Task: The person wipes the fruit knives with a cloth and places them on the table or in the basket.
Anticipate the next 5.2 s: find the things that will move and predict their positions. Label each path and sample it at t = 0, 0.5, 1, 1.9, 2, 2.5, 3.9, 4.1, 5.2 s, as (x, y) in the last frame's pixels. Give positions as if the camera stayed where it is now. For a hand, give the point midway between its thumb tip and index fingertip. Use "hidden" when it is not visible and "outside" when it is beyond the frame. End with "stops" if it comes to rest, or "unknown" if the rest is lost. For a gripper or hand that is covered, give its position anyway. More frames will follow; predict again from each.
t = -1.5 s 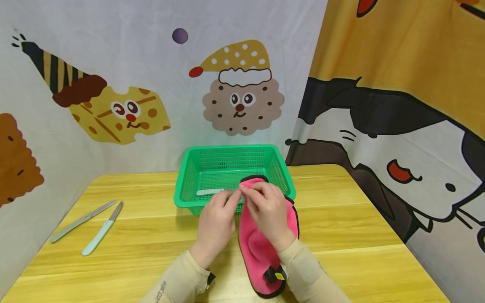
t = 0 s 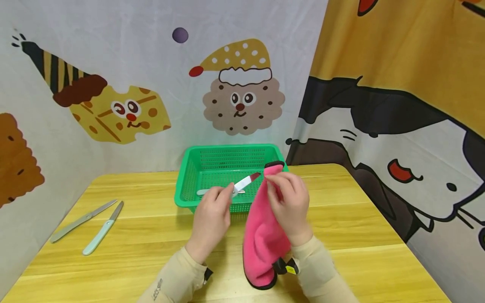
pink cloth with black trim: (264, 231) (257, 242) (259, 240) (268, 229) (268, 229) (262, 233) (258, 237) (262, 234) (305, 215)
fruit knife with mint handle: (234, 189) (240, 198) (243, 194) (240, 190) (239, 190) (238, 189) (244, 193) (245, 192) (230, 184)
right hand: (269, 179) (246, 193) (253, 187) (278, 173) (278, 173) (263, 181) (259, 182) (269, 177) (334, 161)

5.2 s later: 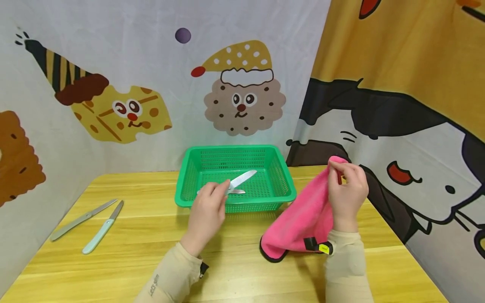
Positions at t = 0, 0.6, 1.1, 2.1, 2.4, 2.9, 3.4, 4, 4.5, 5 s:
fruit knife with mint handle: (231, 184) (222, 167) (224, 177) (233, 196) stops
fruit knife with mint handle: (107, 224) (107, 224) (107, 224) (107, 224) (107, 224) (107, 224) (107, 224) (107, 224) (109, 224) (118, 205)
left hand: (228, 189) (220, 170) (221, 178) (215, 180) (202, 172) (158, 177) (125, 198) (111, 228) (103, 230) (118, 209)
right hand: (334, 163) (330, 173) (323, 181) (323, 182) (323, 179) (328, 170) (327, 167) stops

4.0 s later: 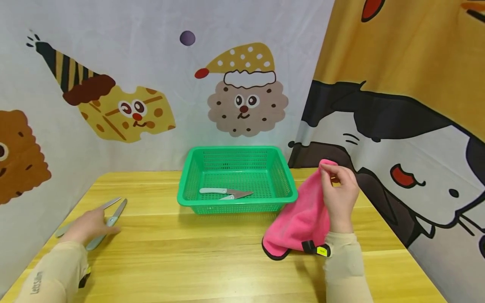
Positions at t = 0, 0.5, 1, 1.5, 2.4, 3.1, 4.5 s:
pink cloth with black trim: (304, 215) (302, 216) (303, 215) (299, 216) (278, 232) (273, 236) (288, 224)
fruit knife with mint handle: (111, 221) (113, 221) (122, 202) (164, 176) (231, 188) (246, 203) (245, 197)
left hand: (115, 225) (107, 227) (122, 206) (162, 186) (230, 194) (247, 206) (245, 203)
right hand: (326, 167) (323, 167) (325, 165) (318, 167) (268, 184) (249, 194) (288, 174)

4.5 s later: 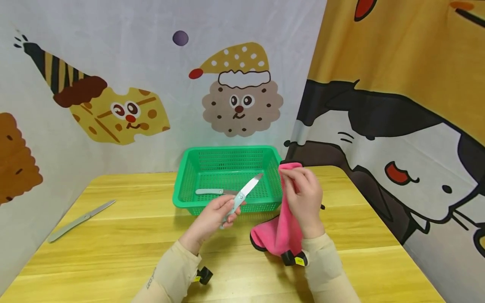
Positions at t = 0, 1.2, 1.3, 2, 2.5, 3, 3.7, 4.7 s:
pink cloth with black trim: (284, 224) (271, 236) (271, 232) (276, 228) (282, 224) (269, 232) (266, 237) (276, 229)
fruit knife with mint handle: (241, 197) (243, 200) (245, 199) (247, 201) (243, 197) (242, 196) (243, 202) (248, 204)
right hand: (284, 173) (250, 192) (254, 189) (267, 181) (278, 175) (252, 190) (247, 193) (269, 180)

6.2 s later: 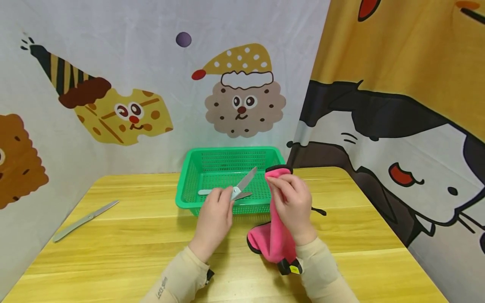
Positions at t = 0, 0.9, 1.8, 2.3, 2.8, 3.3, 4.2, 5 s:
pink cloth with black trim: (276, 231) (265, 238) (278, 228) (273, 231) (264, 238) (270, 233) (277, 229) (267, 238)
fruit knife with mint handle: (236, 190) (242, 199) (245, 197) (240, 196) (240, 199) (244, 199) (246, 199) (241, 198)
left hand: (234, 196) (240, 200) (242, 202) (238, 200) (239, 201) (242, 202) (243, 203) (238, 201)
right hand: (269, 181) (249, 193) (279, 176) (265, 182) (246, 195) (259, 187) (279, 179) (252, 192)

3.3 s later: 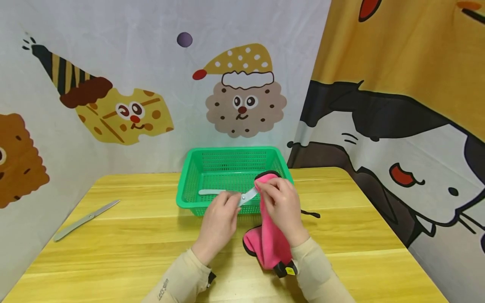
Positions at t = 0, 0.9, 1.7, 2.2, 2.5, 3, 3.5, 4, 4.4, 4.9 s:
pink cloth with black trim: (270, 233) (278, 229) (268, 237) (265, 238) (270, 233) (278, 230) (293, 226) (298, 225) stops
fruit knife with mint handle: (244, 199) (247, 198) (241, 198) (242, 199) (246, 199) (244, 197) (228, 189) (218, 183) (220, 189) (220, 193)
left hand: (242, 202) (243, 203) (239, 201) (241, 201) (243, 203) (241, 200) (226, 194) (216, 187) (217, 192) (218, 195)
right hand: (259, 187) (279, 179) (252, 191) (249, 193) (260, 187) (283, 177) (318, 170) (326, 171) (326, 174) (327, 177)

